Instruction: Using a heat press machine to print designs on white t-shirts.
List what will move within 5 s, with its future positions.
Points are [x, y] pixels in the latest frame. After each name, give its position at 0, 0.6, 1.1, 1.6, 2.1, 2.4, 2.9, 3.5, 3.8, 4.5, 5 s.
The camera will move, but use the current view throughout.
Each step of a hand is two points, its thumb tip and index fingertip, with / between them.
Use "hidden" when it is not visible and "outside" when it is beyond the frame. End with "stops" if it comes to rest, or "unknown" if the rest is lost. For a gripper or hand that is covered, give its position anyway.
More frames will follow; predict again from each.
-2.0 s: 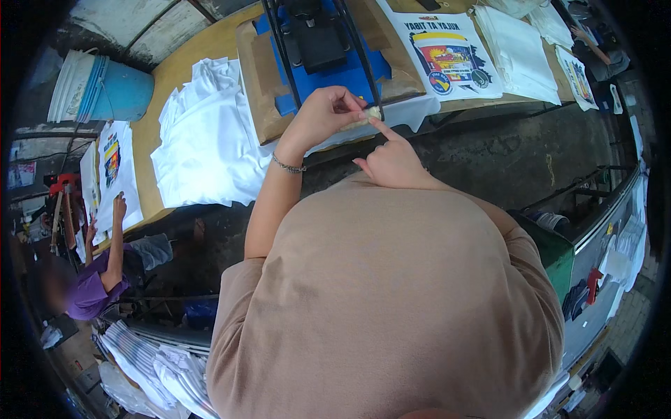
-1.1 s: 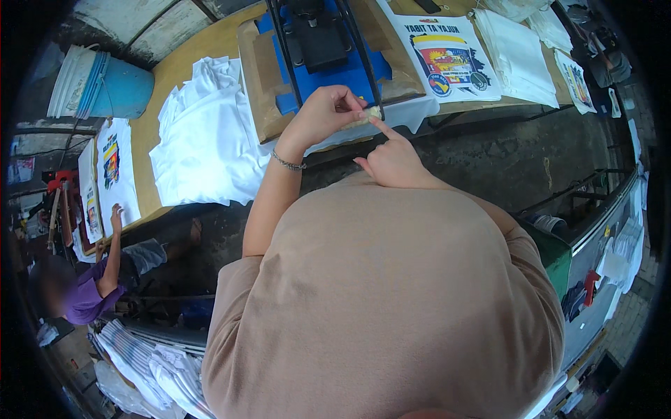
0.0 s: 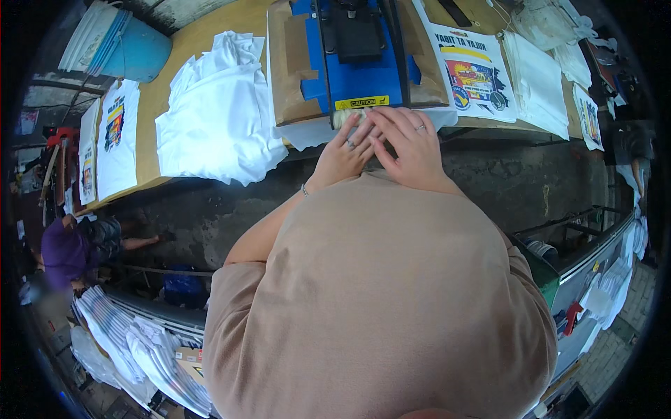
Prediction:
blue heat press top with black lever handle: [356, 42] [353, 27] [352, 22] stops
left hand: [369, 156]/[382, 130] [366, 159]/[380, 135] [356, 123]/[357, 104] [367, 124]/[358, 120] [368, 113]/[363, 115] [367, 112]/[364, 114] [366, 116]/[363, 118] [365, 109]/[363, 111] stops
right hand: [380, 140]/[378, 119] [368, 145]/[368, 116] [376, 140]/[378, 106] [375, 123]/[378, 121] [376, 112]/[376, 111] [376, 112]/[379, 111] [376, 117]/[371, 112] [373, 111]/[377, 108] stops

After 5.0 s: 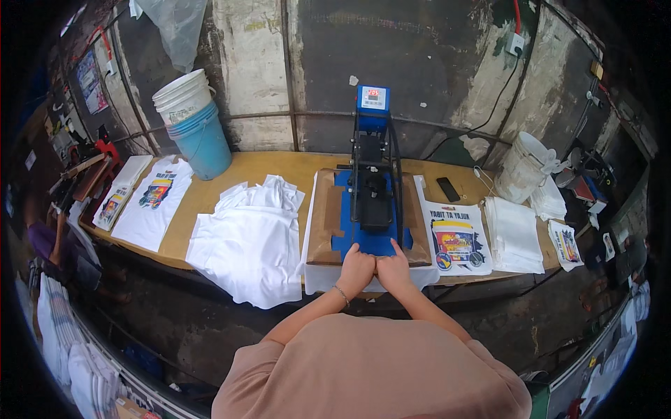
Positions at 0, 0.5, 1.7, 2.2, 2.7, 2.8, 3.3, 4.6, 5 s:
left hand: [371, 265]/[367, 266] [370, 265]/[367, 268] [371, 265]/[367, 267] [371, 268]/[367, 269] [371, 268]/[368, 269] [371, 267]/[368, 268] [370, 267]/[369, 263] [373, 265]/[376, 248] [372, 265]/[376, 251]

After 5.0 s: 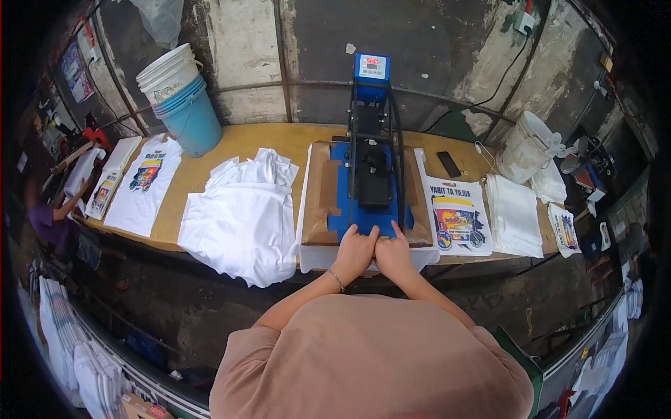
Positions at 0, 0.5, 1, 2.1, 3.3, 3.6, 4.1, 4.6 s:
blue heat press top with black lever handle: [372, 175] [372, 175] [372, 175] [372, 175] [373, 135] stops
white transfer paper sheet: hidden hidden hidden hidden [366, 224] [440, 203] [503, 202] [508, 216]
left hand: [372, 246]/[375, 231] [371, 245]/[375, 229] [371, 245]/[374, 234] [367, 258]/[364, 254] [361, 231]/[351, 223] [446, 232]/[445, 227] [490, 243]/[493, 239] [392, 260]/[388, 259]
right hand: [379, 249]/[381, 245] [379, 248]/[379, 238] [379, 249]/[380, 243] [379, 260]/[383, 258] [402, 233]/[417, 230] [484, 208]/[484, 206] [526, 233]/[529, 235] [533, 237]/[534, 244]

